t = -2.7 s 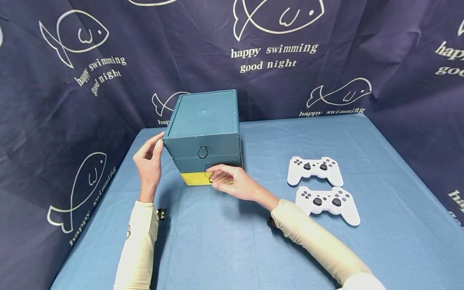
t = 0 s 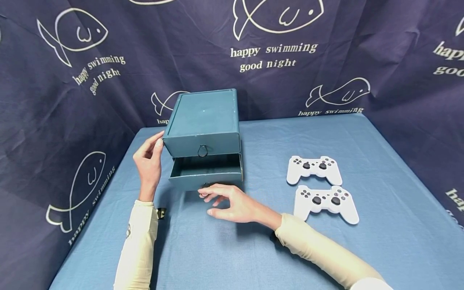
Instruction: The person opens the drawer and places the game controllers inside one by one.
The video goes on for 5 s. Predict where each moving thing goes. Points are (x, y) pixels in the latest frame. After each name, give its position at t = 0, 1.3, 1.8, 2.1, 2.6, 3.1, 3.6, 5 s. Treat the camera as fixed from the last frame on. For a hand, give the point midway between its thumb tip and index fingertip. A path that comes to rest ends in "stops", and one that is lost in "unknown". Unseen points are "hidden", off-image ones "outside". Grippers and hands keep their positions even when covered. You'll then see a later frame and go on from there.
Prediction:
teal drawer with loop handle: (206, 180) (204, 194) (204, 196) stops
right hand: (207, 203) (206, 219) (206, 222) (206, 223) (206, 224) (214, 225) (234, 226) (321, 176)

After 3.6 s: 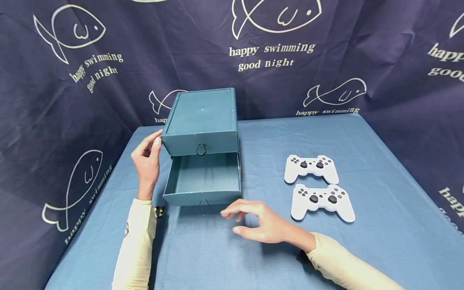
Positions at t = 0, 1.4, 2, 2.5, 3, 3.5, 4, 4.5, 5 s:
right hand: (232, 224) (319, 175) (338, 162) (339, 164) (335, 166) (333, 167) stops

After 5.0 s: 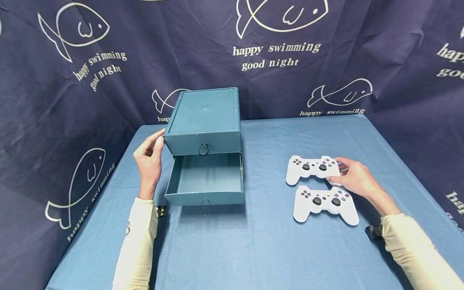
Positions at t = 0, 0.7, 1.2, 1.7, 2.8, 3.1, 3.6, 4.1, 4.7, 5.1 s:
white game controller: (314, 167) (312, 164) (311, 162) (306, 161) (289, 161) (280, 160) (265, 160) (251, 162) (239, 162) (235, 161)
right hand: (335, 169) (333, 166) (332, 166) (328, 163) (313, 163) (305, 161) (288, 161) (275, 163) (264, 164) (260, 162)

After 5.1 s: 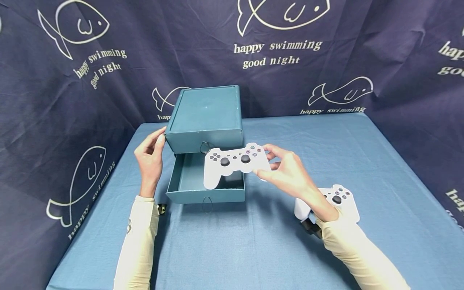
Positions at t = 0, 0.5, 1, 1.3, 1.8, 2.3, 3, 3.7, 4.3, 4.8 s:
white game controller: (236, 160) (231, 159) (229, 159) (225, 162) (221, 164) (219, 167) (215, 169) stops
right hand: (262, 161) (256, 160) (253, 160) (249, 161) (244, 160) (238, 163) (233, 167) (231, 169) stops

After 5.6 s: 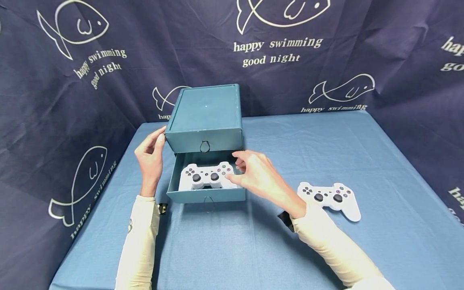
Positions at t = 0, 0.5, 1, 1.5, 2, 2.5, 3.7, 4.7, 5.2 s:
teal drawer with loop handle: (207, 196) (207, 196) (207, 196) (207, 196) (207, 196) (207, 196) (207, 194) (206, 186) (207, 180)
right hand: (235, 167) (234, 170) (230, 183) (222, 206) (219, 217) (215, 216) (207, 216) (207, 204) (207, 196)

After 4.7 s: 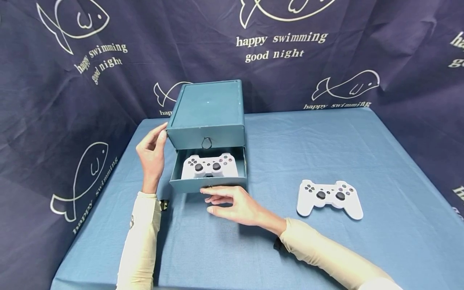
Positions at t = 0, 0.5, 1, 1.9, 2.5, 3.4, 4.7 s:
teal drawer with loop handle: (208, 184) (209, 177) (210, 168) (210, 158) stops
right hand: (209, 201) (209, 194) (209, 185) (209, 172) (210, 169) (210, 169) (223, 179)

